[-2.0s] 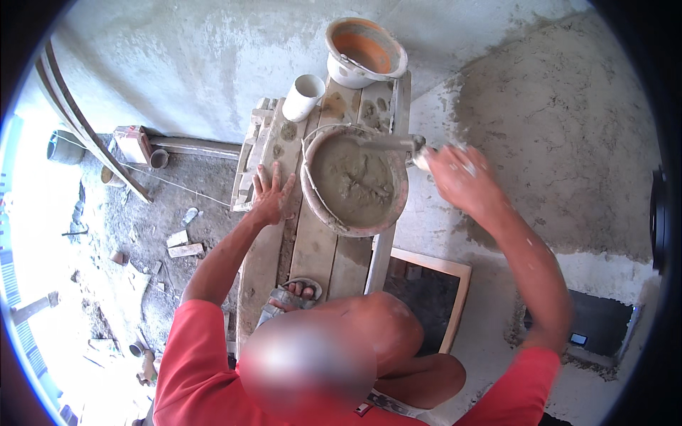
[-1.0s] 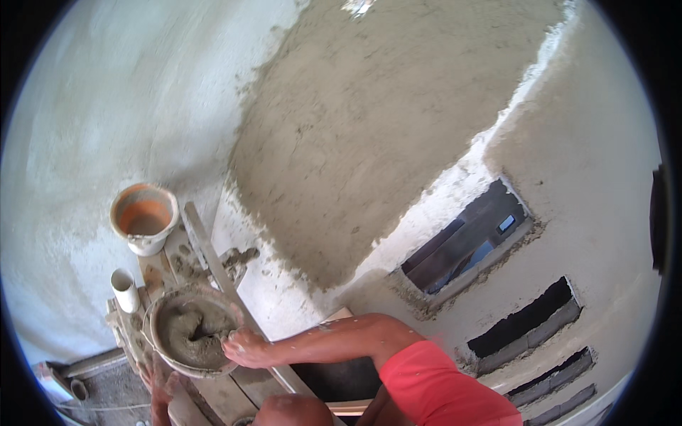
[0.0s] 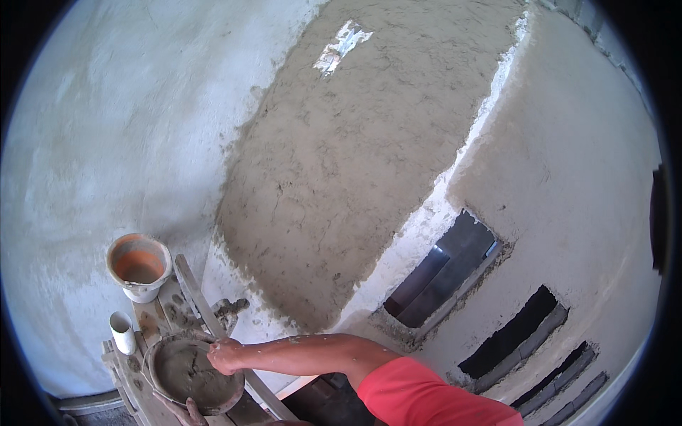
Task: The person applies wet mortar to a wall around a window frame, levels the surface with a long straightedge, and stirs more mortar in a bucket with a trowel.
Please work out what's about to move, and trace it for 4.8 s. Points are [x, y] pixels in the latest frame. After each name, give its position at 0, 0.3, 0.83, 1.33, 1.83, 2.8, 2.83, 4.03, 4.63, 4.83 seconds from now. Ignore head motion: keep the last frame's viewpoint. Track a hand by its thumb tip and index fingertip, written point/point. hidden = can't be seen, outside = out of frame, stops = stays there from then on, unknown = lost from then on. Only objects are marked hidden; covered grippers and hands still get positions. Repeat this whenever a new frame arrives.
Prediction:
trowel with wooden handle: [209, 357] [214, 374] [219, 366] [209, 370] [220, 368] [217, 377] [213, 376] [205, 335] [202, 366] [208, 382]
right hand: [226, 363]/[226, 362] [235, 385]/[232, 382] [238, 374]/[228, 362] [233, 377]/[215, 372] [235, 370]/[226, 368] [232, 388]/[232, 383] [233, 388]/[235, 384] [220, 340]/[220, 338] [218, 387]/[217, 382] [223, 392]/[220, 387]

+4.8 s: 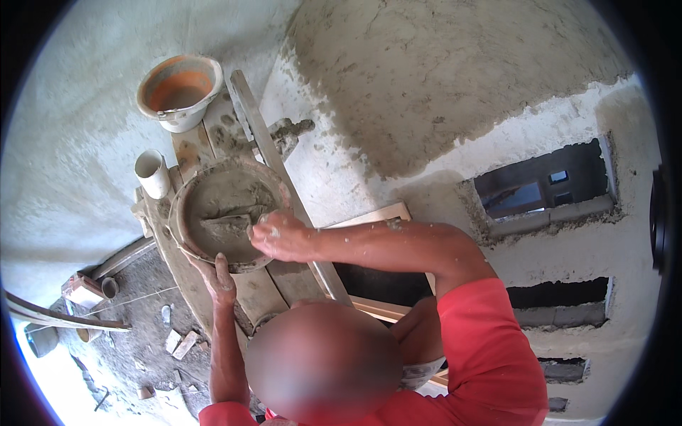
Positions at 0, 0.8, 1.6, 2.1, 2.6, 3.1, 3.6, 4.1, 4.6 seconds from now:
trowel with wooden handle: [248, 225] [244, 196] [242, 222] [247, 208] [255, 221] [264, 228] stops
white pail with orange interior: [180, 93] [180, 93] [180, 93] [180, 93] [180, 93] [180, 93] [186, 85] [268, 77] [288, 136]
left hand: [219, 256]/[183, 243] [214, 257]/[179, 246] [190, 227]/[175, 192] [186, 233]/[172, 200] [182, 241]/[156, 231] [207, 244]/[184, 232] [206, 243]/[183, 233] [211, 237]/[183, 229] unknown
right hand: [263, 243]/[262, 236] [260, 207]/[263, 205] [266, 236]/[257, 231] [267, 228]/[272, 227] [266, 225]/[254, 202] [204, 97]/[219, 103] [208, 95]/[213, 93] [326, 88]/[324, 82] [359, 146]/[354, 129]

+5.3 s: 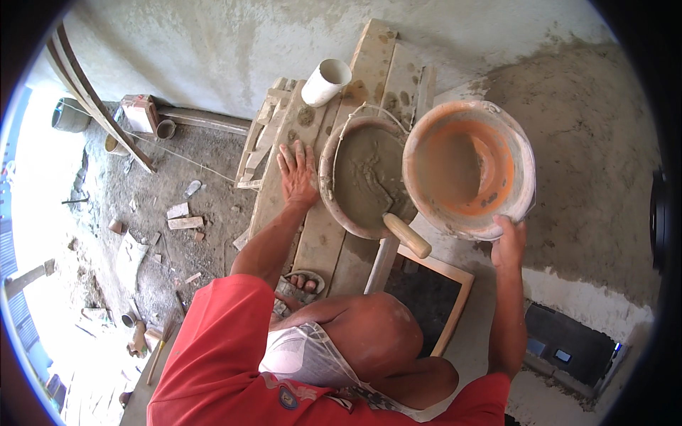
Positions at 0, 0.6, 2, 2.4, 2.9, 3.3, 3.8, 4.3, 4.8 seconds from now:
trowel with wooden handle: [388, 211] [388, 211] [388, 211] [388, 211] [389, 177] [436, 164] [393, 152] [437, 175] [401, 175]
white pail with orange interior: [469, 169] hidden [402, 46] stops

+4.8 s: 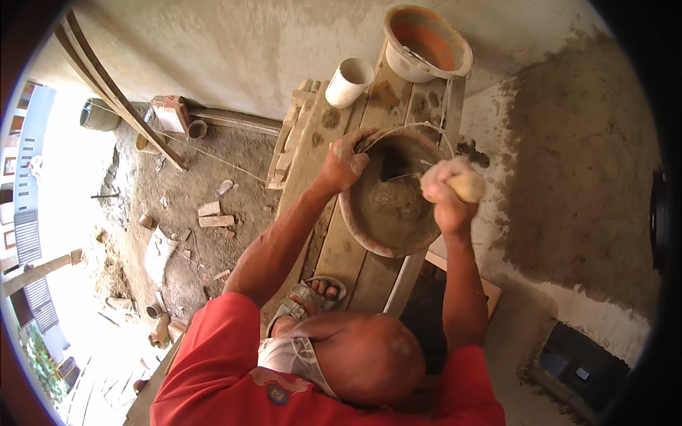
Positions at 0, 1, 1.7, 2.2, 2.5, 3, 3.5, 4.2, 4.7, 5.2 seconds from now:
trowel with wooden handle: [426, 181] [450, 201] [405, 199] [435, 210] [466, 203] [430, 201] [422, 206] [403, 161] [414, 183] [412, 168]
left hand: [362, 156]/[371, 130] [363, 160]/[372, 131] [360, 202]/[354, 169] [371, 147]/[350, 118] [385, 145]/[381, 127] [384, 143]/[384, 132] [389, 144]/[387, 132] [358, 157]/[351, 161] [373, 140]/[365, 134] [340, 176]/[331, 167]
right hand: [434, 184]/[444, 184] [458, 199]/[473, 194] [402, 215]/[413, 212] [458, 211]/[465, 212] [500, 215]/[510, 211] [458, 196]/[458, 201] [431, 201]/[437, 203] [416, 149]/[420, 147] [414, 186]/[422, 184] [410, 170]/[416, 167]

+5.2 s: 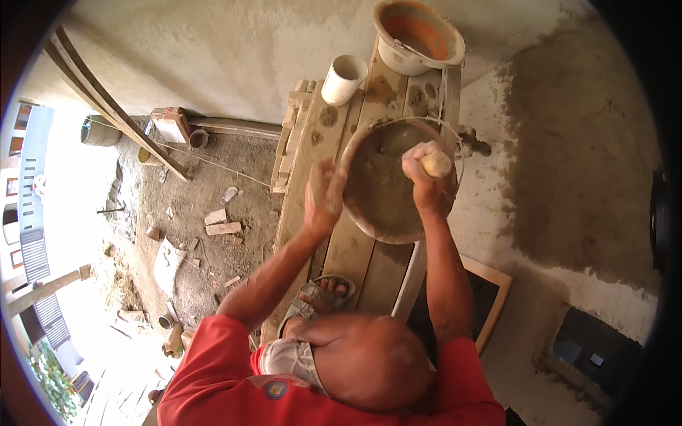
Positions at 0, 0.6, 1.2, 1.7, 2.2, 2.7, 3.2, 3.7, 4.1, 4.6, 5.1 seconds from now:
trowel with wooden handle: [413, 160] [438, 145] [387, 137] [410, 172] [414, 190] [423, 178] [448, 144] [386, 128] [369, 146] [415, 171] [419, 193]
bucket of grey mortar: [399, 180] [394, 176] [394, 172] [395, 173] [396, 172] [392, 171] [392, 171] [390, 168] [388, 175] stops
left hand: [342, 173]/[332, 164] [346, 189]/[351, 181] [360, 123]/[367, 125] [359, 125]/[363, 123] [360, 188]/[331, 153] [353, 192]/[324, 154] [372, 218]/[372, 207] [347, 173]/[345, 177] [347, 147]/[347, 156] stops
right hand: [411, 161]/[417, 157] [452, 136]/[461, 136] [398, 144]/[407, 138] [409, 178]/[416, 176] [421, 199]/[437, 197] [435, 184]/[451, 182] [468, 144]/[478, 143] [388, 111]/[393, 111] [379, 158]/[386, 151] [416, 182]/[429, 180] [423, 198]/[436, 197]

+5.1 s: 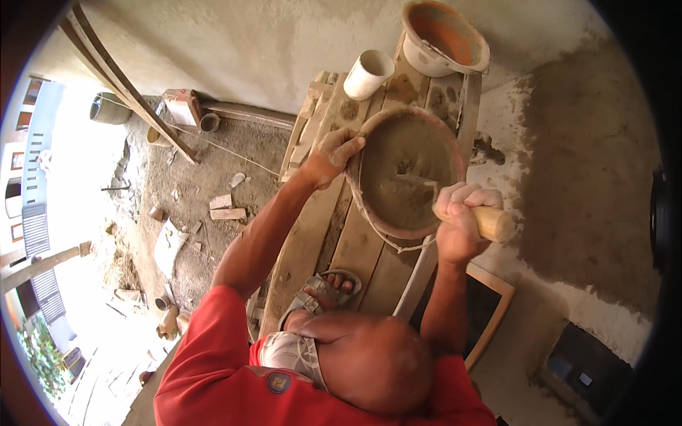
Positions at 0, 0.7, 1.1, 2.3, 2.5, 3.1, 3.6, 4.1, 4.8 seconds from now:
trowel with wooden handle: [437, 194] [415, 179] [417, 189] [391, 146] [427, 162] [426, 159] [463, 143] [405, 129] [433, 163]
left hand: [361, 141]/[362, 149] [352, 181]/[355, 188] [353, 174]/[356, 182] [375, 115]/[374, 120] [380, 115]/[375, 121] [373, 112]/[370, 119] [344, 196]/[356, 196] [347, 160]/[355, 162] [371, 132]/[374, 133]
right hand: [440, 199]/[453, 199] [415, 182]/[425, 181] [419, 203]/[430, 201] [408, 161]/[415, 151] [427, 174]/[438, 169] [437, 152]/[445, 154] [481, 145]/[493, 146] [415, 106]/[420, 108] [438, 191]/[448, 185]

